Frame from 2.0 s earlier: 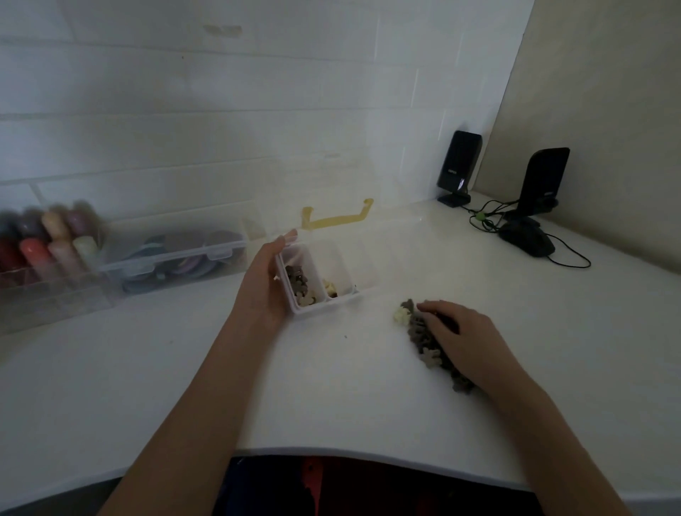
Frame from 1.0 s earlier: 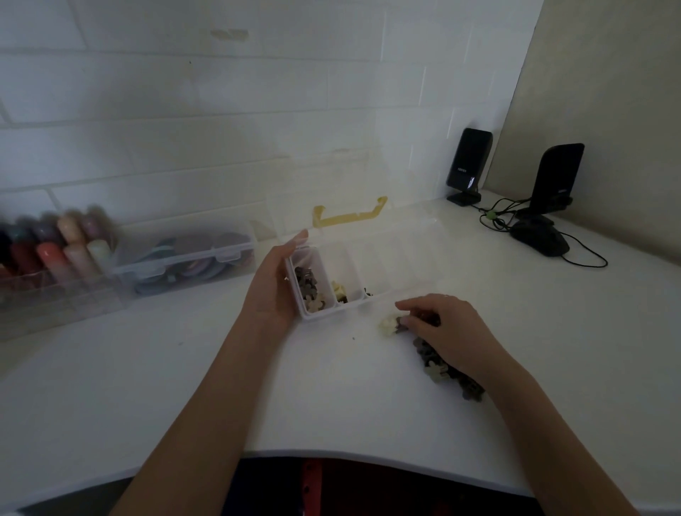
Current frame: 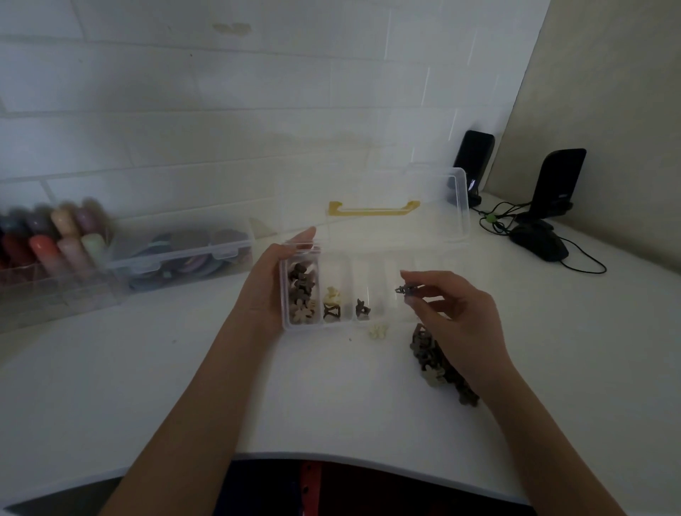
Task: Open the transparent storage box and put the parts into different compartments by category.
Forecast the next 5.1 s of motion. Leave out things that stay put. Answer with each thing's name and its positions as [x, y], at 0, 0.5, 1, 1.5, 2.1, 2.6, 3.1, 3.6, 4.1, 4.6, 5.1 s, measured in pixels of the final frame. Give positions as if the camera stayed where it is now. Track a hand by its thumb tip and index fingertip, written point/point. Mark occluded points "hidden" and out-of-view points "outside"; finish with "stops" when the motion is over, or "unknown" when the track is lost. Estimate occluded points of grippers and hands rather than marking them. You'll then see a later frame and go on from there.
small gray-brown hair clip: [406, 290] [404, 292] [400, 297] [386, 295] [386, 302] [385, 307] [387, 306] [388, 305] stops
cream flower hair clip: [378, 332] [378, 332] [378, 332] [379, 330] [378, 314] [414, 282] [330, 292] [289, 270] [295, 269] stops
right hand: [410, 298]/[403, 272] [403, 302]/[405, 296] [396, 306]/[406, 304] [376, 331]/[390, 334] [384, 317]/[387, 315] [419, 281]/[416, 287] [321, 299]/[338, 290] [315, 290]/[300, 287] [451, 340]/[432, 321] [434, 330]/[409, 310] [430, 351]/[429, 329]

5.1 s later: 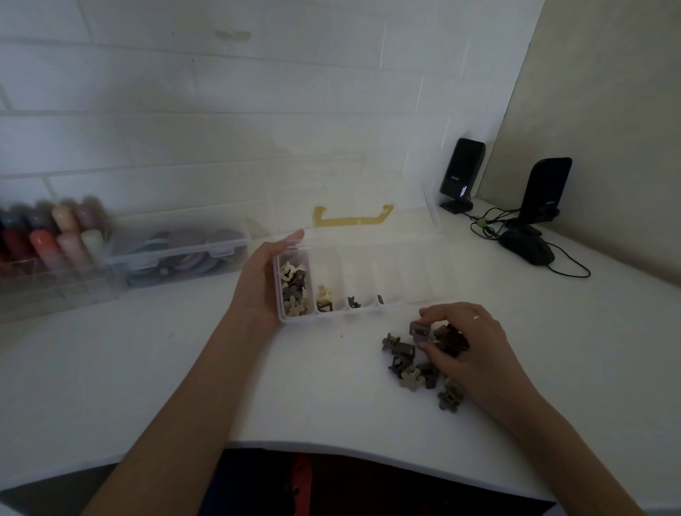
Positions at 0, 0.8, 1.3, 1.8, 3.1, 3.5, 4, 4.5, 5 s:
transparent compartment box with yellow handle: [360, 257] [366, 256] [369, 256] stops
gray rectangular hair clip: [420, 331] [380, 289] [327, 282] stops
reddish-brown hair clip: hidden hidden hidden [464, 341] [453, 309] [445, 306] [372, 303] [361, 295] [361, 295]
right hand: [418, 348]/[417, 326] [380, 303]/[382, 283] [333, 297]/[326, 297] [463, 300]/[474, 288] [446, 322]/[447, 300] [450, 318]/[444, 290] [376, 307]/[376, 303] [407, 303]/[408, 296] [463, 329]/[452, 314]

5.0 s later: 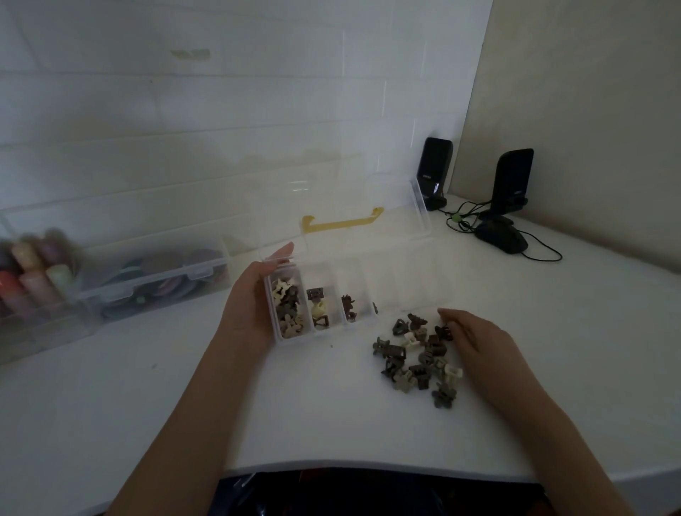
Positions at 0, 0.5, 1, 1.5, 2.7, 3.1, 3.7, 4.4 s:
dark openwork hair clip: [444, 333] [438, 317] [430, 321] [428, 329] [398, 301] stops
cream rectangular hair clip: [411, 340] [411, 340] [411, 340] [411, 340] hidden [416, 343] [420, 340] [398, 336]
right hand: [450, 325]/[438, 311] [439, 330]/[445, 321] [429, 336]/[425, 310] [421, 345]/[433, 328] [411, 341]/[401, 324] [406, 348]/[411, 337] [425, 339]/[419, 317] [403, 350]/[387, 334]

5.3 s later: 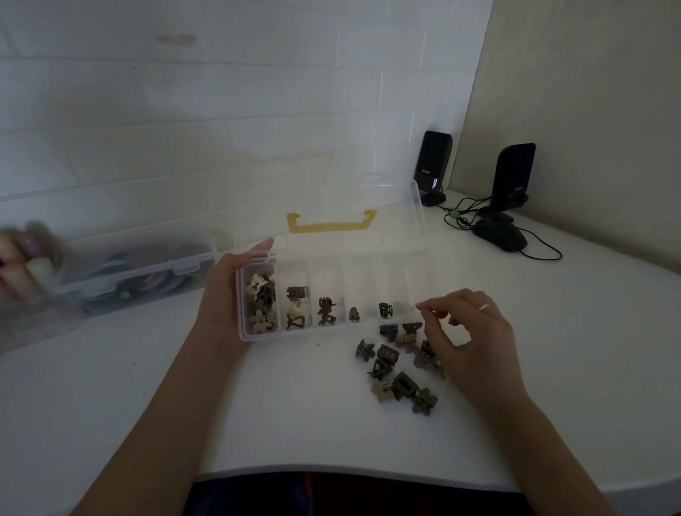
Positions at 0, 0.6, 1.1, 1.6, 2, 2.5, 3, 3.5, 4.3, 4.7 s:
transparent compartment box with yellow handle: [335, 269] [329, 265] [330, 264] [335, 268] [339, 270] [317, 257] [326, 263] [330, 263] [345, 269] [346, 269]
small gray-brown hair clip: [354, 314] [352, 306] [352, 307] [353, 317] [355, 320] [344, 294] [348, 307] [349, 312] [361, 319] [363, 321]
gray rectangular hair clip: [297, 293] [293, 290] [292, 291] [296, 294] [298, 296] [284, 286] [289, 290] [291, 292] [302, 296] [304, 297]
reddish-brown hair clip: [326, 304] [323, 299] [324, 300] [324, 307] [327, 311] [315, 291] [320, 301] [322, 304] [332, 311] [334, 311]
dark openwork hair clip: [385, 310] [382, 298] [383, 299] [386, 313] [387, 317] [372, 284] [379, 301] [382, 305] [394, 315] [392, 311]
gray loop hair clip: [388, 332] [389, 334] [405, 316] [430, 296] [423, 302] [395, 277] [405, 296] hidden hidden hidden
small brown hair clip: [412, 329] [412, 329] [412, 329] [412, 329] [412, 329] [412, 329] [406, 337] [411, 311] [415, 314] [393, 312]
left hand: [263, 257]/[281, 243] [260, 256]/[275, 238] [260, 258]/[277, 239] [260, 262]/[279, 244] [260, 269]/[284, 248] [250, 255]/[264, 235] [254, 256]/[270, 242] [253, 262]/[275, 242] [263, 279]/[289, 246] [271, 277]/[291, 245]
right hand: [427, 311]/[421, 309] [396, 341]/[384, 317] [412, 320]/[413, 318] [437, 306]/[438, 305] [438, 312]/[436, 306] [450, 318]/[445, 318] [412, 334]/[397, 333] [415, 321]/[417, 315] [411, 326]/[409, 299] [389, 325]/[398, 313]

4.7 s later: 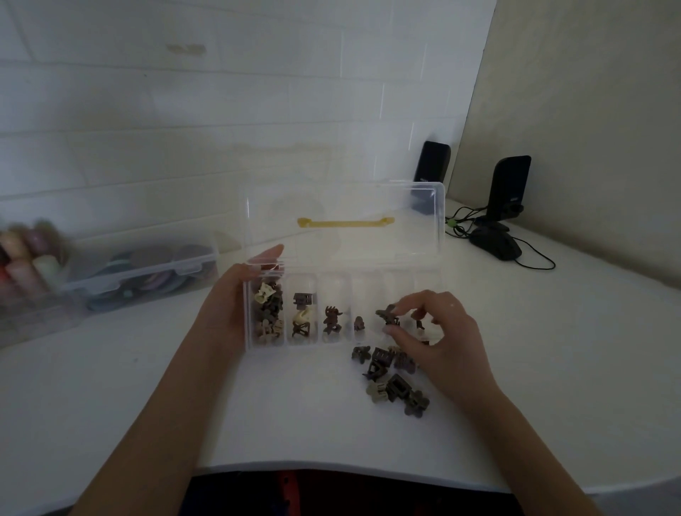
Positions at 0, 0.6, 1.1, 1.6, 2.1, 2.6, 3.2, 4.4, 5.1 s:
transparent compartment box with yellow handle: [345, 273] [338, 274] [335, 270] [335, 267] [335, 267] [331, 269] [335, 269] [348, 267] [347, 270]
small brown hair clip: [388, 315] [358, 318] [356, 313] [356, 311] [355, 309] [354, 307] [358, 310] [364, 318] [364, 317]
gray flower hair clip: [361, 353] [361, 353] [359, 350] [363, 338] [262, 290] [269, 293] [269, 291] hidden hidden
brown rectangular hair clip: [425, 349] [425, 349] [425, 349] [425, 349] [425, 349] [424, 350] [424, 350] [372, 331] [307, 324]
left hand: [272, 279]/[292, 248] [265, 263]/[284, 250] [262, 261]/[277, 247] [267, 261]/[282, 247] [265, 259]/[284, 245] [270, 259]/[284, 247] [267, 262]/[282, 246] [271, 268]/[293, 250] [272, 265]/[293, 248]
right hand: [385, 328]/[394, 316] [379, 326]/[378, 321] [352, 349]/[357, 342] [352, 343]/[358, 336] [281, 308]/[271, 293] [395, 311]/[378, 303] [427, 354]/[410, 340] [371, 339]/[378, 326] [394, 284]/[381, 272]

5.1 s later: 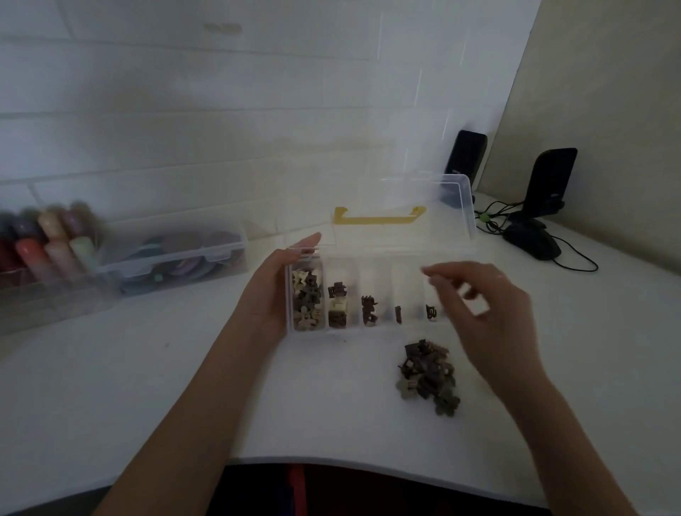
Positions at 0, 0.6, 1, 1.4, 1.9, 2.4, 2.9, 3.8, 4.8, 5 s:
dark openwork hair clip: [431, 312] [431, 312] [430, 310] [432, 313] [430, 328] [428, 322] [425, 317] [424, 309] stops
small brown hair clip: [398, 314] [399, 315] [398, 314] [399, 317] [395, 328] [396, 325] [394, 319] hidden [392, 311] [393, 311]
small tan hair clip: hidden hidden [442, 345] [465, 332] [460, 332] [399, 314] [391, 305] hidden [388, 298] [388, 298]
dark rectangular hair clip: hidden [435, 361] [435, 361] [435, 361] [435, 361] [435, 361] [435, 361] [375, 312] [331, 299] [332, 300]
right hand: [434, 281]/[421, 268] [452, 358]/[430, 344] [443, 347]/[432, 324] [457, 345]/[468, 324] [453, 344]/[457, 314] [418, 312]/[418, 298] [457, 349]/[451, 335] [375, 314]/[371, 298] [405, 381]/[405, 338] [401, 371]/[392, 363]

